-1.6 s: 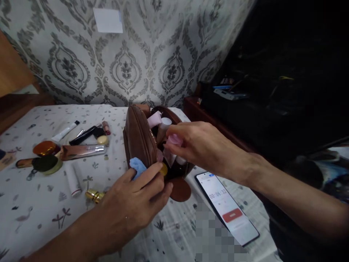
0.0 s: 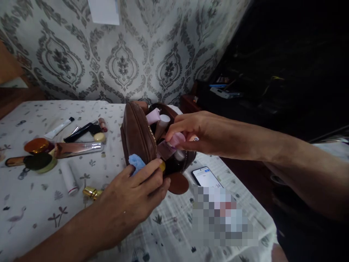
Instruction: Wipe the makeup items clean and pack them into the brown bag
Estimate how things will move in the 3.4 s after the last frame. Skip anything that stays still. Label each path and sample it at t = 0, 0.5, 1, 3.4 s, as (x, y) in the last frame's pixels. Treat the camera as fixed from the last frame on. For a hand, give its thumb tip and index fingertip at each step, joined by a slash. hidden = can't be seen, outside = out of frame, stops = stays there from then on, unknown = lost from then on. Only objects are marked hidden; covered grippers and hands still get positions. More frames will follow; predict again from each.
right hand: (171, 141)/(169, 149) (170, 143)/(174, 158) unknown

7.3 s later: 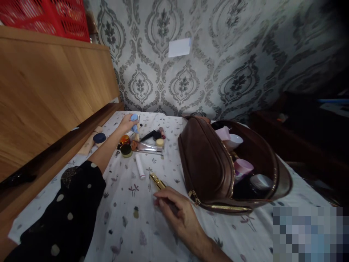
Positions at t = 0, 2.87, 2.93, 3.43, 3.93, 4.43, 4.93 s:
blue cloth: (134, 122) (121, 154) (125, 156) (135, 144) (134, 138) (133, 132) (141, 175)
white tube with black cap: (134, 130) (134, 130) (134, 130) (134, 130) (139, 128) (140, 121) (157, 171)
slim beige tube: (137, 134) (147, 161) stops
left hand: (141, 120)/(137, 120) (127, 144)/(124, 152) (130, 145)/(129, 152) (135, 145)/(135, 145) (138, 131)/(134, 133) (142, 127)/(135, 126) (152, 172)/(153, 169)

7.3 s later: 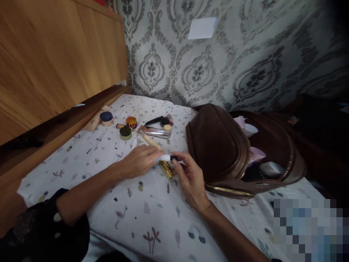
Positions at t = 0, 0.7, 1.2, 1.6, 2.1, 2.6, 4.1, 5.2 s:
blue cloth: hidden hidden (143, 163) (153, 151) (157, 166) (156, 165) (162, 158) (144, 148)
left hand: (159, 160)/(162, 157) (161, 161)/(165, 156) (152, 154)/(154, 145) (153, 150)/(154, 148) (160, 165)/(153, 165) (160, 165)/(152, 166) (161, 156)/(166, 153) (151, 146)/(148, 149)
right hand: (174, 161)/(171, 155) (176, 157)/(181, 172) (175, 157)/(177, 171) (175, 158)/(175, 168) (175, 161)/(173, 167) (171, 163)/(169, 164) (172, 164)/(172, 162) (181, 156)/(183, 157)

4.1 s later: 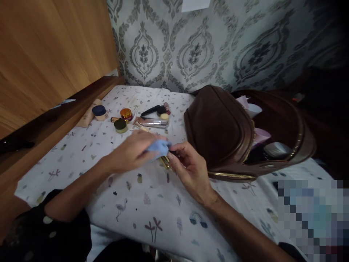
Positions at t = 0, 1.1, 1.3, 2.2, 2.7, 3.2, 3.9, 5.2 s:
blue cloth: (159, 148) (139, 139) (138, 139) (148, 147) (158, 135) (174, 156) (206, 193) hidden
white tube with black cap: hidden (163, 141) (162, 141) (170, 141) (175, 140) (186, 153) (206, 176) (270, 155)
left hand: (157, 146)/(163, 142) (146, 136)/(144, 140) (147, 136)/(145, 140) (154, 140)/(150, 143) (157, 137)/(166, 122) (176, 153)/(182, 143) (203, 188)/(219, 174) (246, 188)/(270, 179)
right hand: (170, 153)/(170, 152) (179, 144)/(181, 145) (180, 143)/(182, 146) (203, 142)/(198, 141) (202, 149)/(201, 152) (223, 163)/(220, 163) (245, 194)/(237, 195) (319, 144)/(291, 139)

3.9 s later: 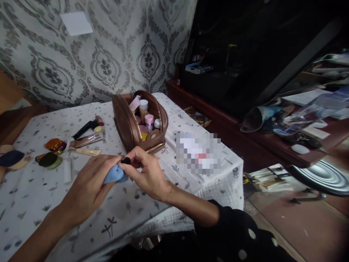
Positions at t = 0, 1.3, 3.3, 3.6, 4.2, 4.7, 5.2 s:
blue cloth: (115, 175) hidden hidden (96, 174) (90, 163) (83, 169) (83, 171)
white tube with black cap: (124, 162) (153, 128) stops
gold bottle: (107, 166) (107, 166) (107, 166) (107, 166) (104, 160) stops
left hand: (113, 173)/(121, 158) (147, 155)/(155, 143) unknown
right hand: (116, 164)/(128, 164) (151, 118)/(147, 119) (147, 147)/(141, 132) (120, 177)/(112, 177) (97, 159)/(103, 159) (97, 154)/(101, 157) (98, 155)/(102, 158)

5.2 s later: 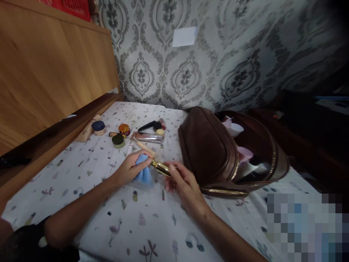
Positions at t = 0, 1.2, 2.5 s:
blue cloth: (143, 169) (143, 172) (141, 179)
gold bottle: (161, 168) (161, 169) (160, 175)
left hand: (152, 158)/(152, 160) (152, 160)/(152, 163) (151, 162)/(151, 168)
right hand: (168, 164)/(163, 166) (163, 170)/(163, 179) (162, 171)/(163, 189)

